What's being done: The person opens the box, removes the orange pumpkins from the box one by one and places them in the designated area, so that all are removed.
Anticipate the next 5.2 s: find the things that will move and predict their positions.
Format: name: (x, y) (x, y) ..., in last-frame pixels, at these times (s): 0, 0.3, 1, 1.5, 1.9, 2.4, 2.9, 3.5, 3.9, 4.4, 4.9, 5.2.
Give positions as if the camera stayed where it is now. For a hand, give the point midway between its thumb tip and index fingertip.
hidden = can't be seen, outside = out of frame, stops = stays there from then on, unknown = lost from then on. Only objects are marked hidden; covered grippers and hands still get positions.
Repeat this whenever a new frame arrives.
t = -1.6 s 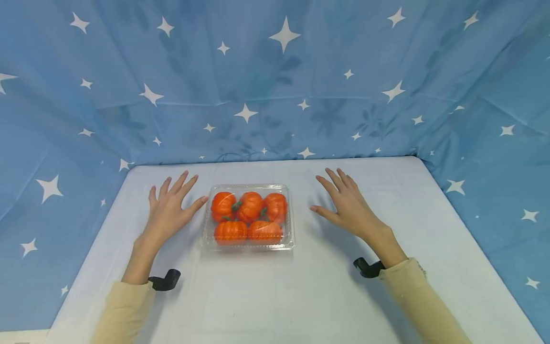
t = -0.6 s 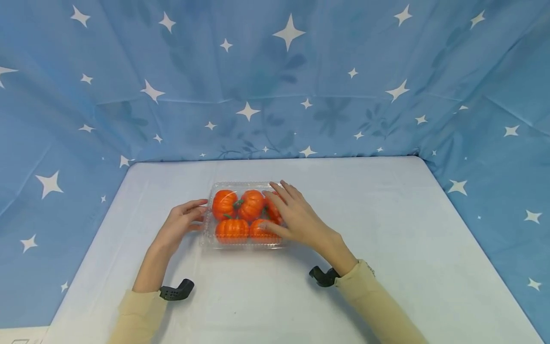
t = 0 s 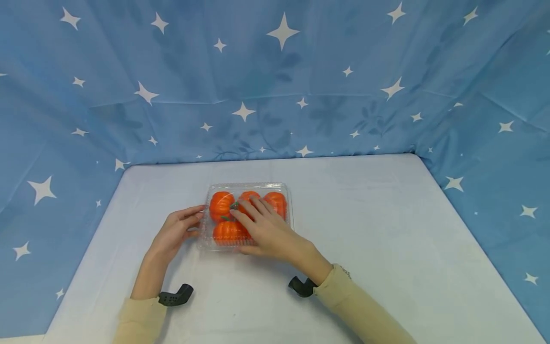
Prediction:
right hand: (236, 232) (229, 237) (222, 237) (223, 228) (222, 230) (223, 232) (232, 235) (248, 235) (258, 232) (270, 230) (283, 224) (283, 225)

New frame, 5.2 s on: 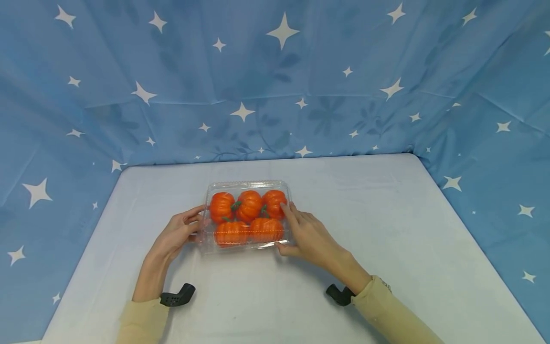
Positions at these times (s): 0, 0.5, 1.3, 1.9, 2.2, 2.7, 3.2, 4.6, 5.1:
clear plastic clamshell box: (248, 216) (249, 216) (247, 214) (245, 207) (245, 201) (245, 203) (245, 207) (244, 213) (243, 214)
left hand: (210, 214) (208, 214) (210, 217) (210, 215) (209, 214) (206, 219) (205, 224) stops
right hand: (283, 226) (287, 226) (286, 204) (285, 164) (283, 156) (283, 162) (282, 169) (293, 182) (291, 192)

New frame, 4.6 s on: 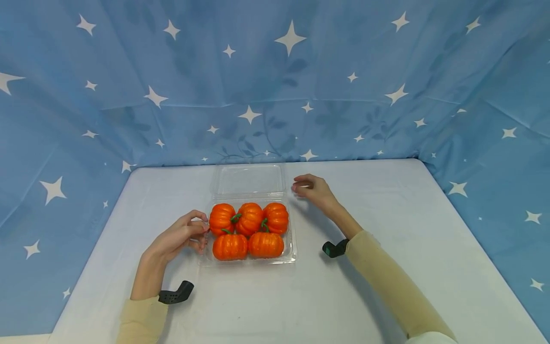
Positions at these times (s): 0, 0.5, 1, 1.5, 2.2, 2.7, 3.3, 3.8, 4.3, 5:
small orange pumpkin: (275, 218) (275, 218) (275, 218) (275, 218) (276, 218) (275, 217) (278, 214) (284, 211) (290, 205) (312, 193)
right hand: (298, 184) (296, 194) (289, 206) (280, 214) (278, 219) (278, 219) (281, 214) (287, 211) (297, 205) (322, 194)

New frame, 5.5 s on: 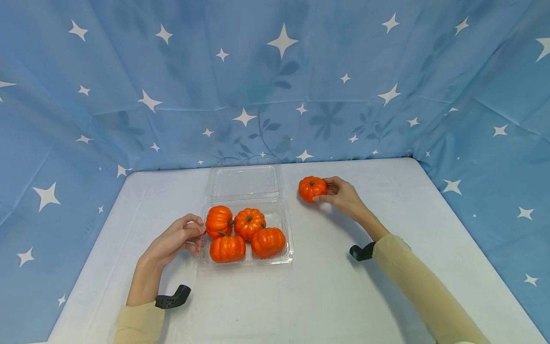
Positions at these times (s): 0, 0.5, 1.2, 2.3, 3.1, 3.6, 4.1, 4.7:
right hand: (324, 190) (325, 185) (327, 186) (327, 196) (297, 210) (278, 221) (271, 228) (267, 241)

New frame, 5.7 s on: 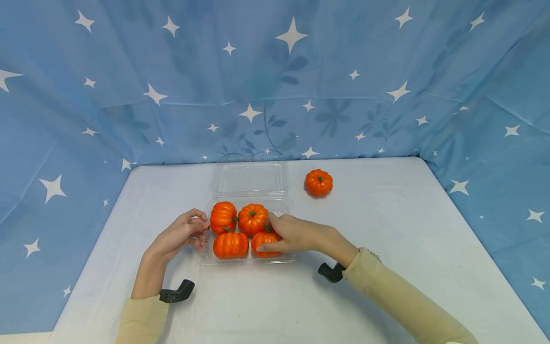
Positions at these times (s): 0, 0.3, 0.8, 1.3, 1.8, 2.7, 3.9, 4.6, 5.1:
small orange pumpkin: (268, 245) (269, 242) (273, 239) (276, 236) (280, 232) (302, 219) (342, 209) (351, 196) (353, 187)
right hand: (268, 241) (270, 241) (273, 240) (277, 237) (281, 232) (306, 221) (347, 211) (356, 195) (357, 185)

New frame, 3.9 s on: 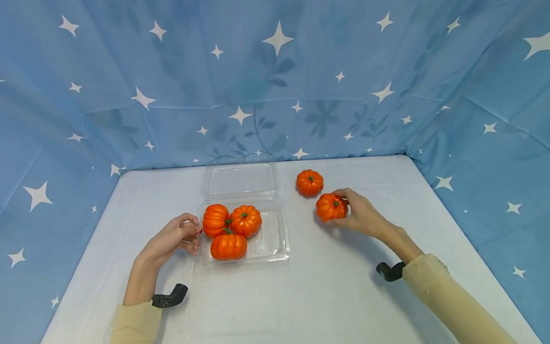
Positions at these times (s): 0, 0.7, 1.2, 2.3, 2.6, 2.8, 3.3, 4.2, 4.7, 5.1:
small orange pumpkin: (332, 207) (340, 194) (342, 185) (336, 182) stops
right hand: (337, 209) (346, 194) (346, 184) (341, 180) (342, 179) (341, 178) (338, 177) (304, 192) (279, 205) (268, 210)

